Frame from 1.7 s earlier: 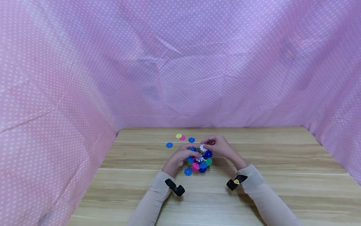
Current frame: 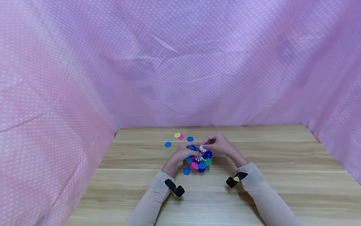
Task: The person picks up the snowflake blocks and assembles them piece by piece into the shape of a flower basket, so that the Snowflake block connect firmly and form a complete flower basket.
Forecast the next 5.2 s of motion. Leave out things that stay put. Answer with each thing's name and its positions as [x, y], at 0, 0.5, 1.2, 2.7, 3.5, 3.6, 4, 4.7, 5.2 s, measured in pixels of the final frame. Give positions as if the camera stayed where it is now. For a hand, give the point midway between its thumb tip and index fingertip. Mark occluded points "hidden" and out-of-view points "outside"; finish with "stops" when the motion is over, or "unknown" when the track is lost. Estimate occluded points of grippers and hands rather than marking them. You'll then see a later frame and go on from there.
white snowflake block: [202, 148] [204, 147] [207, 154] [204, 151] stops
blue snowflake block: [190, 139] [190, 139] [190, 139] [207, 143] [205, 139] [204, 140] [200, 145] [199, 146] [199, 147]
right hand: [202, 147] [204, 146] [201, 140] [207, 145] [204, 138] [203, 139] [199, 143] stops

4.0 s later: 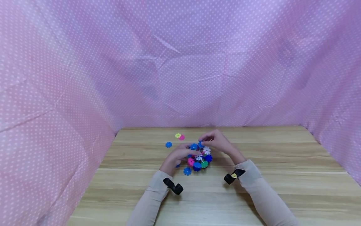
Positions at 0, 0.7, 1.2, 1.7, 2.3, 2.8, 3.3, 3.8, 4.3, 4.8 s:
multicolored snowflake block basket: [199, 158] [199, 157] [199, 157] [200, 158] [200, 155] [202, 156] [216, 147] [234, 143] [237, 142] [237, 142]
white snowflake block: [206, 151] [207, 151] [207, 151] [208, 152] [206, 148] [209, 148] [222, 139] [239, 135] stops
blue snowflake block: [201, 144] [200, 146] [200, 147] [201, 148] [201, 144] [202, 145] [215, 137] [233, 132] stops
left hand: [200, 150] [200, 150] [200, 150] [200, 152] [195, 149] [193, 149] [205, 140] [224, 136] [228, 137] [227, 137]
right hand: [199, 143] [200, 145] [198, 145] [198, 146] [205, 148] [207, 150] [222, 143] [238, 138] [242, 138] [242, 138]

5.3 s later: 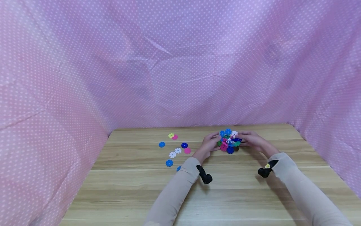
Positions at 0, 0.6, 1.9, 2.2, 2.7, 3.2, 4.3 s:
blue snowflake block: [179, 168] [179, 168] [179, 168] [179, 168] [180, 171] [180, 171] [180, 141]
pink snowflake block: [187, 151] [187, 151] [187, 151] [187, 151] [186, 152] [191, 154] [189, 139]
left hand: [220, 135] [219, 135] [182, 163] [181, 173] [181, 175] [181, 175] [177, 141]
right hand: [237, 135] [237, 134] [195, 147] [189, 154] [186, 155] [190, 155] [188, 139]

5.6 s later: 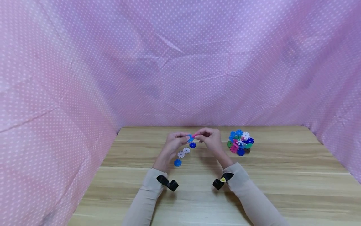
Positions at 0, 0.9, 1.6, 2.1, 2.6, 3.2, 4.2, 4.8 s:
blue snowflake block: [191, 138] [180, 136] [181, 138] [182, 139] [183, 137] [184, 138] [182, 136] [183, 144]
pink snowflake block: [195, 136] [186, 135] [186, 138] [187, 138] [187, 136] [189, 137] [187, 136] hidden
dark blue snowflake block: [192, 145] [192, 145] [195, 148] [195, 141] [196, 134] [195, 135] [192, 134] [192, 137]
left hand: [189, 137] [179, 135] [180, 138] [181, 139] [182, 138] [183, 138] [185, 136] [189, 138]
right hand: [194, 136] [193, 144] [193, 151] [194, 142] [195, 133] [194, 134] stops

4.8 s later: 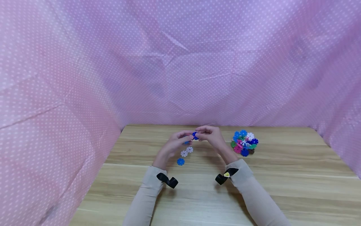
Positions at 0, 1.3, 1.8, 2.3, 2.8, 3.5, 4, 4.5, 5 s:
blue snowflake block: [186, 143] [176, 137] [176, 137] [178, 140] [180, 141] [183, 146] [181, 145] [181, 146] [173, 142]
pink snowflake block: hidden hidden hidden hidden [183, 137] [185, 141] [184, 140] [183, 140] [175, 136]
dark blue snowflake block: [195, 136] [183, 129] [183, 130] [186, 133] [187, 134] [189, 137] [188, 135] [188, 136] [179, 133]
white snowflake block: [190, 149] [190, 150] [197, 153] [195, 138] [195, 132] [193, 134] [191, 133] [191, 133] [183, 129]
left hand: [192, 136] [179, 130] [180, 131] [183, 134] [184, 135] [187, 134] [187, 134] [187, 133] [178, 130]
right hand: [195, 133] [189, 152] [196, 154] [195, 138] [194, 132] [193, 134] [192, 134] [190, 133] [186, 146]

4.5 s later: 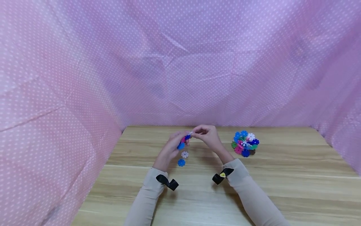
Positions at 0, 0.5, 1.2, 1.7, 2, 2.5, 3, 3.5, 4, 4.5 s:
blue snowflake block: [181, 146] [173, 143] [171, 143] [171, 143] [174, 144] [177, 145] stops
pink snowflake block: [183, 141] [175, 137] [173, 137] [173, 137] [176, 139] [180, 140] [182, 141] hidden hidden hidden
dark blue snowflake block: [188, 137] [179, 133] [176, 133] [178, 134] [180, 135] [183, 136] [182, 134] stops
white snowflake block: [191, 133] [183, 129] [180, 129] [182, 130] [185, 132] [188, 132] [188, 132] hidden hidden hidden
white snowflake block: [185, 154] [185, 154] [185, 154] [189, 153] [192, 146] [195, 132] stops
left hand: [188, 134] [178, 130] [177, 130] [178, 130] [180, 131] [184, 131] [186, 132] stops
right hand: [190, 134] [186, 147] [183, 156] [187, 155] [190, 145] [195, 131] [194, 130] stops

